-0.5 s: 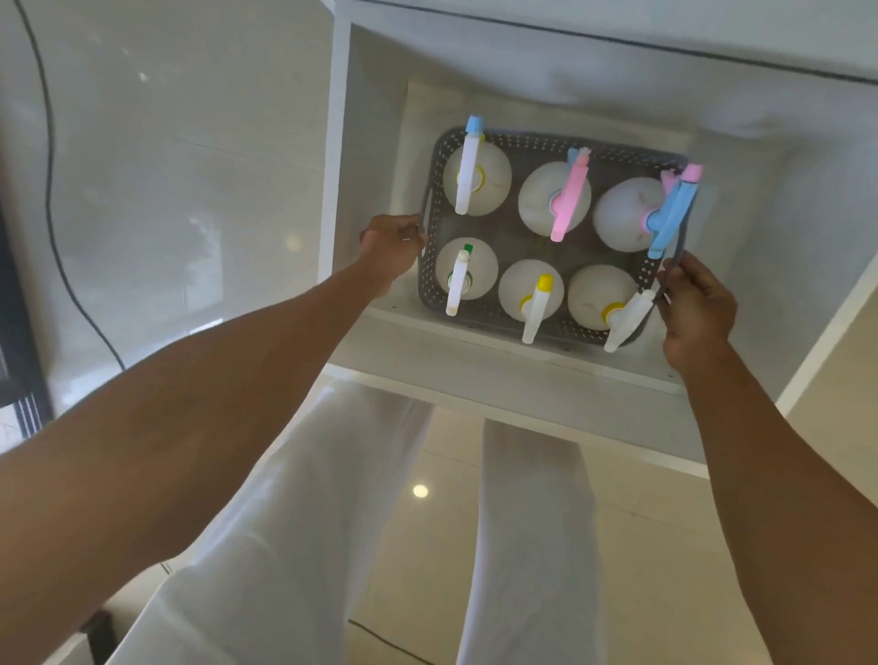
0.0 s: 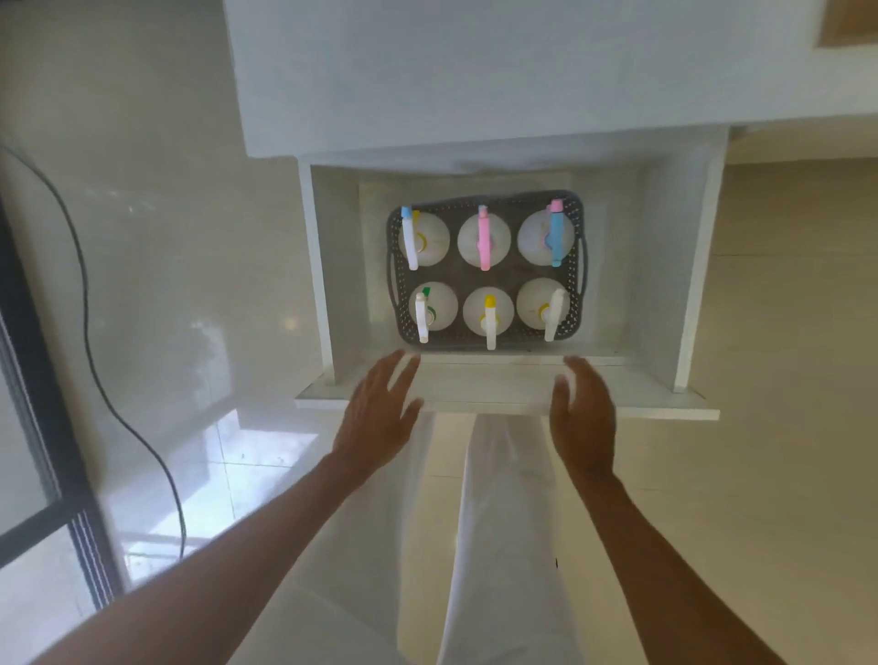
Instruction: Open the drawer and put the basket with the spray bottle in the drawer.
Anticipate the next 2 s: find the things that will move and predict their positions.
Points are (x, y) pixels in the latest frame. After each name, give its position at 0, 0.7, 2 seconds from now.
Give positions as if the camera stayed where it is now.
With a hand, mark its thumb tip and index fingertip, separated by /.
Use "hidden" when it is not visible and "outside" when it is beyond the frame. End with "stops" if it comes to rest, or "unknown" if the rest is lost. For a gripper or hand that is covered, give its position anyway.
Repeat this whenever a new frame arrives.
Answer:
white drawer: (505, 281) (506, 280) (511, 183)
left hand: (419, 399)/(412, 355) (459, 454)/(435, 390) (458, 280)/(429, 208)
right hand: (567, 382)/(570, 364) (522, 450)/(529, 394) (543, 276)/(537, 203)

